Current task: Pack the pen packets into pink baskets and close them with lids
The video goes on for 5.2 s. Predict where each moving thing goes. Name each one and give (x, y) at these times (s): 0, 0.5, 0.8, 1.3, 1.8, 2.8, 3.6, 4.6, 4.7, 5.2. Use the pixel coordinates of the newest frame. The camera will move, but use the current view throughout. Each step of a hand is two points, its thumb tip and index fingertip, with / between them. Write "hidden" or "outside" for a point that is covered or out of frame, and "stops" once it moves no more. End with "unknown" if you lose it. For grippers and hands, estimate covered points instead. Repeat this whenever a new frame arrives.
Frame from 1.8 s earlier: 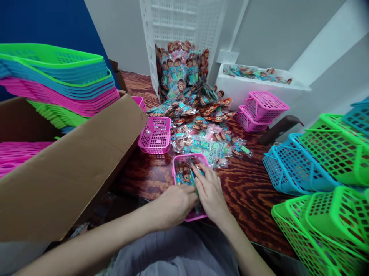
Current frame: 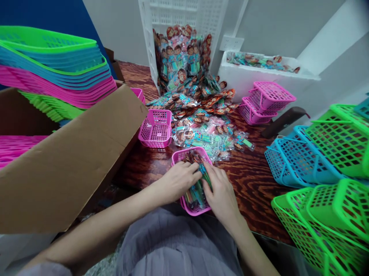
pink plastic basket: (195, 182) (198, 179) (192, 182) (195, 182) (194, 183) (198, 184) (231, 195) (249, 186) stops
bundle of cartoon pen packets: (195, 182) (197, 174) (193, 180) (196, 180) (195, 181) (199, 185) (232, 193) (253, 184) stops
left hand: (194, 182)/(195, 182) (179, 176)/(181, 181) (198, 193)/(202, 178) (199, 197)/(198, 178) (199, 202)/(197, 178) (193, 185)/(195, 178) (240, 203)/(229, 186) (172, 173)/(179, 171) (172, 177)/(181, 172) (164, 183)/(165, 181)
right hand: (208, 179)/(204, 162) (188, 189)/(186, 169) (208, 177)/(200, 163) (206, 180)/(199, 167) (206, 181)/(201, 166) (208, 181)/(199, 168) (244, 188)/(229, 176) (197, 161)/(193, 154) (192, 159)/(187, 152) (187, 164)/(190, 166)

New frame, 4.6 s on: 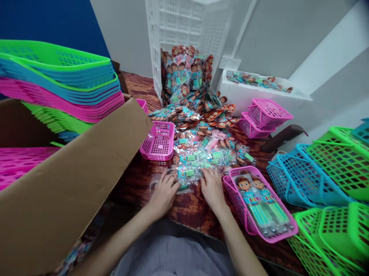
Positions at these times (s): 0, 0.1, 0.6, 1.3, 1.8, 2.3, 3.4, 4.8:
stack of cartoon pen packets: (172, 185) (173, 188) (169, 191) (169, 196) (171, 201) (171, 207) (174, 205) (173, 199)
left hand: (175, 189)/(183, 186) (175, 193)/(185, 187) (166, 200)/(168, 198) (165, 203)/(168, 201) (167, 203)/(171, 201) (168, 207)/(171, 208) (166, 207)/(174, 200) (171, 202)/(175, 200)
right hand: (202, 176)/(197, 169) (196, 173)/(191, 166) (191, 179)/(194, 182) (185, 183)/(179, 183) (192, 161)/(189, 156) (190, 175)/(190, 176) (176, 195)/(173, 196) (198, 138)/(199, 132)

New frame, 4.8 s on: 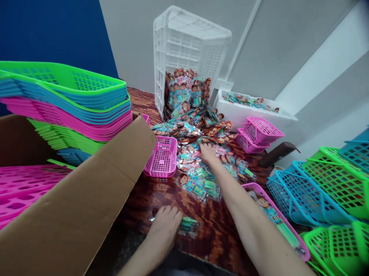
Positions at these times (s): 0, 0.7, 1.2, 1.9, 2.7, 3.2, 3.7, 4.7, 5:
stack of cartoon pen packets: (178, 222) (178, 223) (179, 222) (179, 222) (180, 228) (180, 227) (179, 234) (178, 240) (178, 241)
left hand: (176, 225)/(179, 224) (177, 228)/(180, 223) (176, 224)/(181, 221) (176, 225)/(181, 221) (173, 232)/(180, 226) (176, 231)/(181, 227) (172, 231)/(183, 211) (172, 240)/(177, 236) (172, 240)/(178, 236)
right hand: (200, 154)/(201, 147) (198, 152)/(196, 142) (194, 172)/(193, 162) (202, 173)/(201, 168) (196, 187)/(192, 186) (194, 206)/(187, 196) (192, 220)/(184, 224) (195, 185)/(191, 179) (205, 193)/(202, 193)

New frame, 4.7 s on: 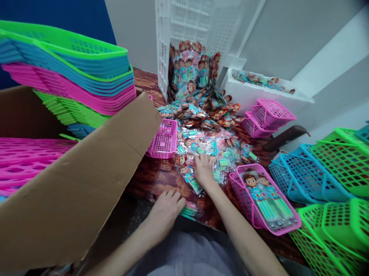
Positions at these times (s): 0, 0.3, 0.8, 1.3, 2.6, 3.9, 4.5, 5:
stack of cartoon pen packets: (182, 207) (181, 208) (181, 206) (182, 209) (181, 208) (205, 198) (283, 200) (276, 195)
left hand: (176, 207)/(181, 205) (177, 207)/(182, 205) (176, 208)/(182, 205) (176, 209)/(185, 202) (173, 208)/(184, 197) (201, 210)/(204, 191) (297, 196)/(275, 180) (278, 188)/(264, 176)
right hand: (198, 164)/(195, 158) (207, 171)/(205, 171) (201, 176)/(194, 163) (192, 194)/(189, 177) (202, 135)/(200, 131) (230, 192)/(211, 183) (294, 193)/(284, 180) (300, 183)/(283, 180)

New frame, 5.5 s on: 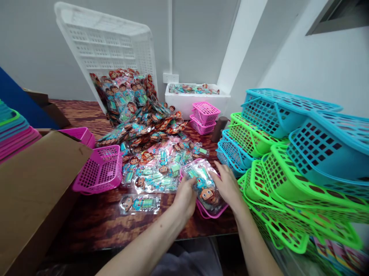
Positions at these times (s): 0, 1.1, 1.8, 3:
pink plastic basket: (206, 196) (204, 190) (193, 195) (194, 194)
stack of cartoon pen packets: (205, 186) (205, 188) (195, 191) (197, 194)
left hand: (199, 176)/(196, 168) (203, 190)/(200, 174) (194, 194)/(197, 177) (196, 199)/(203, 183)
right hand: (210, 172)/(211, 165) (205, 173)/(199, 168) (201, 191)/(197, 177) (210, 202)/(204, 188)

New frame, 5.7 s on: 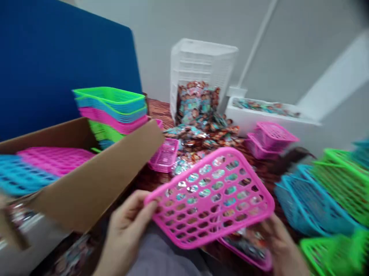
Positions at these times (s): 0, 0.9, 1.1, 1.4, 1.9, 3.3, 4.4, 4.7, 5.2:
pink plastic basket: (245, 249) (245, 249) (245, 249) (245, 249) (245, 249) (245, 249) (241, 226) (238, 228) (246, 223)
pink perforated lid: (210, 199) (247, 223) (245, 220) (242, 219) (241, 220) (241, 219) (240, 220) (238, 222) (244, 220)
left hand: (153, 206)/(151, 210) (229, 188)/(231, 183) (231, 188)/(230, 180) (227, 189)/(231, 180) (227, 183)/(228, 183) (230, 212)/(219, 211) (232, 222)/(245, 219) (250, 214)/(247, 213) (259, 218)/(265, 205)
right hand: (271, 233)/(262, 209) (265, 211)/(264, 201) (265, 209)/(265, 200) (262, 208)/(261, 198) (255, 202)/(258, 202) (238, 200)/(238, 187) (268, 243)/(258, 231) (267, 238)/(259, 225) (272, 233)/(265, 219)

